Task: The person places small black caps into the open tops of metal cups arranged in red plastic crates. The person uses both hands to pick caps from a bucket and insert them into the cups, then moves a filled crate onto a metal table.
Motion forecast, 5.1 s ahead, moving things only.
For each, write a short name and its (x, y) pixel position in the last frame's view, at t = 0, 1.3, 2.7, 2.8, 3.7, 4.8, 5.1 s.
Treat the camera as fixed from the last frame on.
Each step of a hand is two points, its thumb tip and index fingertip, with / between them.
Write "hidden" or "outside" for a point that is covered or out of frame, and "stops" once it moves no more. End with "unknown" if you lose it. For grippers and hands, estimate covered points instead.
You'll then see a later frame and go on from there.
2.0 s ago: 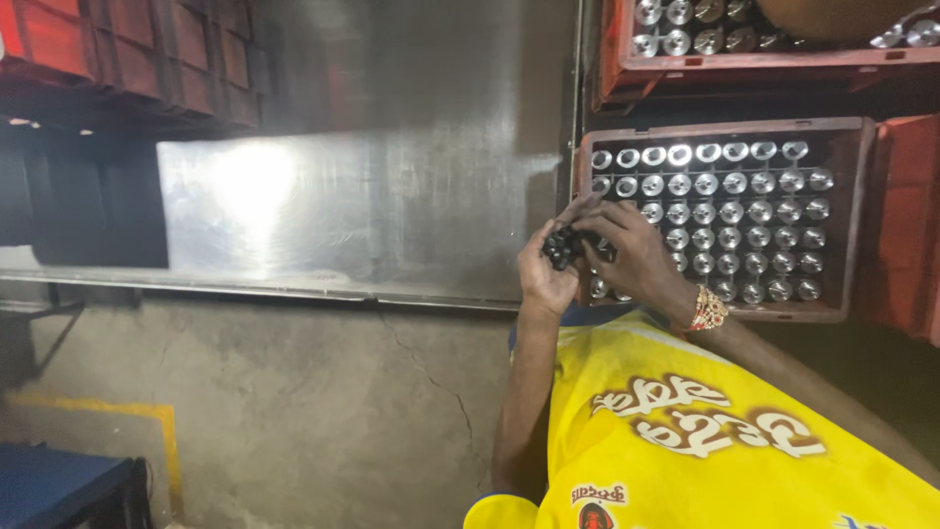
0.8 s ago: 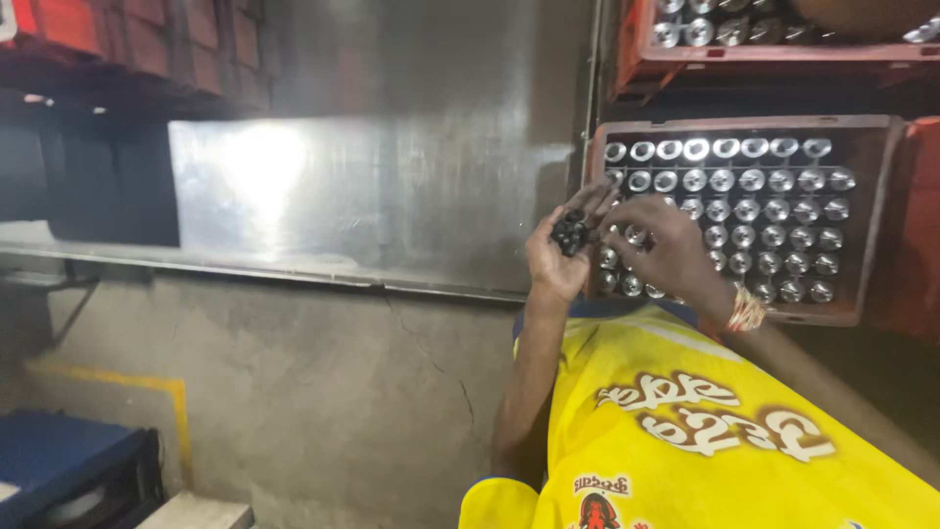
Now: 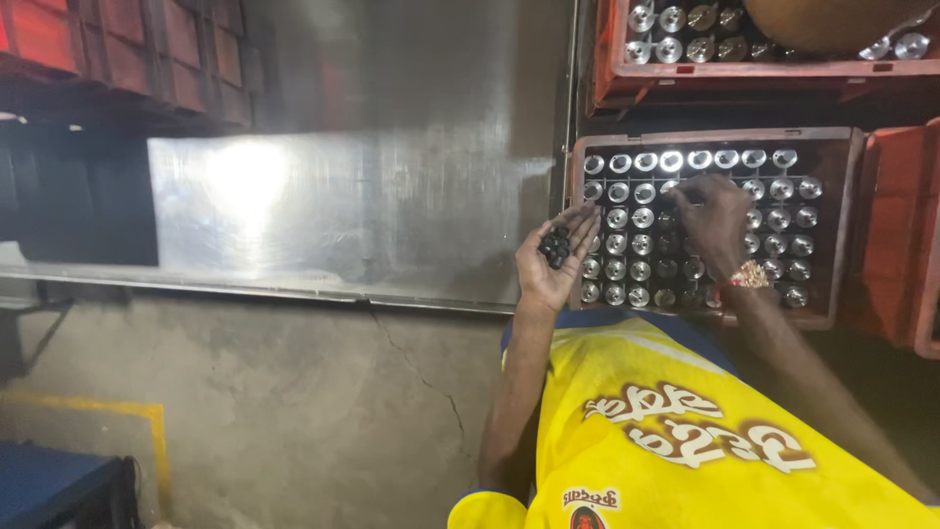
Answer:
handful of small black caps: (555, 247) (581, 252) (569, 250) (568, 250) (580, 256) (570, 252) (572, 248)
left hand: (547, 225)/(578, 209) (575, 224)/(606, 216) (563, 224)/(593, 220) (563, 225)/(593, 221) (577, 224)/(609, 212) (567, 226)/(598, 218) (569, 222)/(602, 214)
right hand: (667, 190)/(674, 186) (609, 247)/(605, 230) (687, 188)/(697, 186) (694, 196)/(697, 194) (607, 253)/(608, 239) (716, 194)/(720, 195) (713, 203)/(714, 190)

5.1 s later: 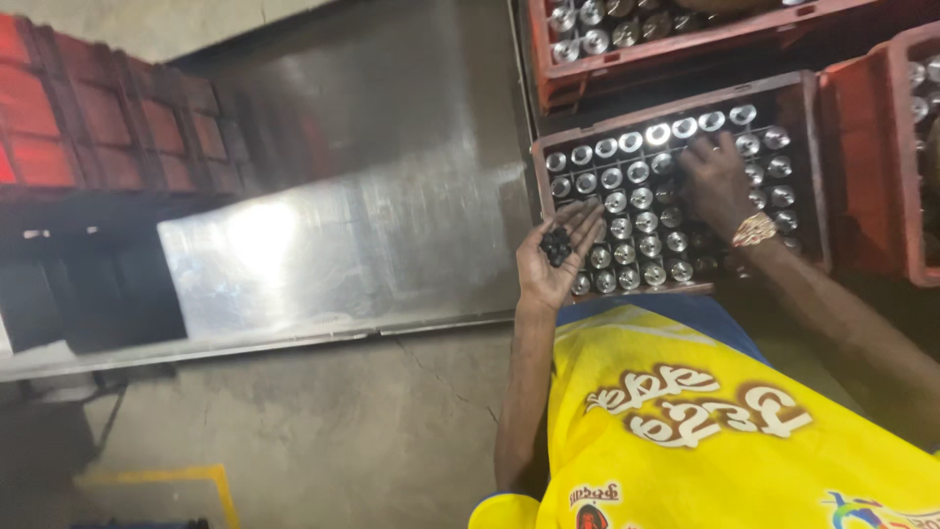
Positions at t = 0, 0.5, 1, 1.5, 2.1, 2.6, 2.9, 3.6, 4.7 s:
handful of small black caps: (555, 245) (552, 237) (565, 225) (559, 224) (561, 222) (547, 229) (551, 233) (555, 226) (559, 220)
left hand: (547, 221)/(577, 206) (542, 212)/(569, 198) (552, 198)/(583, 184) (538, 208)/(561, 198) (534, 201)/(556, 199) (534, 220)/(541, 212) (531, 217)/(548, 217) (534, 213)/(547, 211) (541, 205)/(560, 199)
right hand: (684, 173)/(681, 160) (680, 179)/(680, 152) (667, 175)/(674, 154) (572, 259)/(566, 243) (575, 252)/(570, 233) (619, 222)/(612, 204) (715, 137)/(725, 121) (700, 152)/(709, 142) (577, 247)/(576, 233)

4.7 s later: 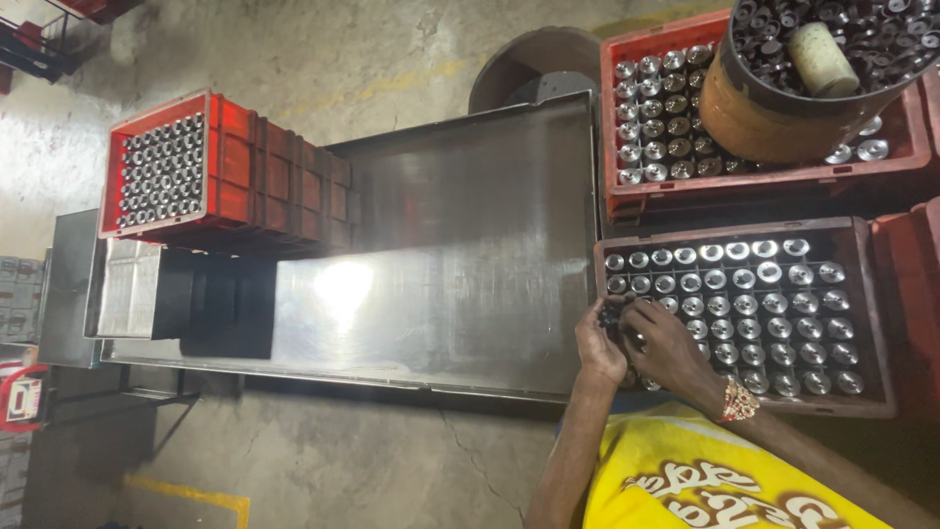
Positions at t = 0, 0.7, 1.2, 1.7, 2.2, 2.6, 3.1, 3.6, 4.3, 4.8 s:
handful of small black caps: (613, 314) (614, 321) (611, 323) (602, 323) (612, 320) (616, 327) (609, 324) (602, 321) (608, 319) (612, 335)
right hand: (625, 341)/(626, 327) (646, 350)/(644, 337) (800, 272)/(814, 265) (789, 272)/(799, 268) (733, 279)/(736, 271) (639, 345)/(635, 330) (814, 279)/(824, 274) (825, 280)/(830, 269) (807, 270)/(825, 264) (638, 330)/(635, 312)

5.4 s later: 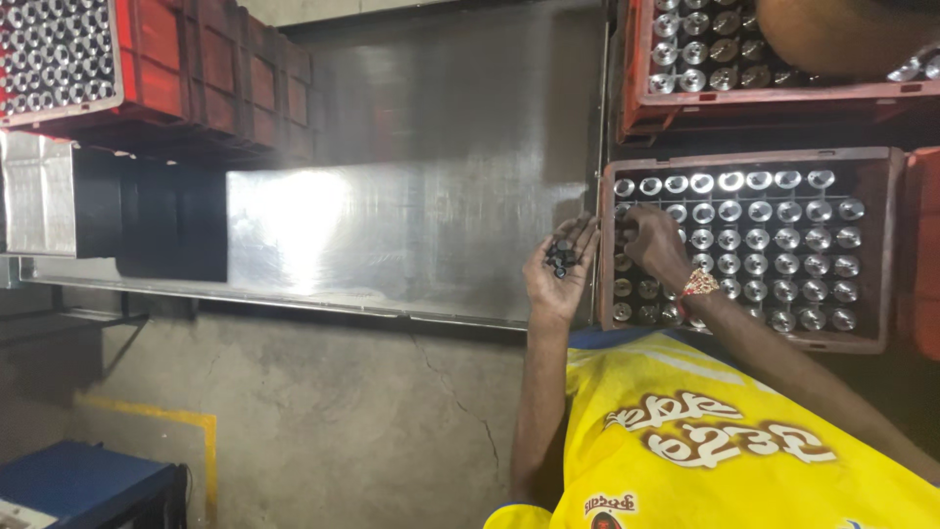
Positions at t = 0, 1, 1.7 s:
handful of small black caps: (560, 257) (581, 257) (569, 248)
left hand: (548, 237)/(571, 220) (569, 233)/(598, 219) (556, 229)/(579, 216)
right hand: (623, 231)/(615, 216) (627, 251)/(632, 238) (656, 252)/(644, 232)

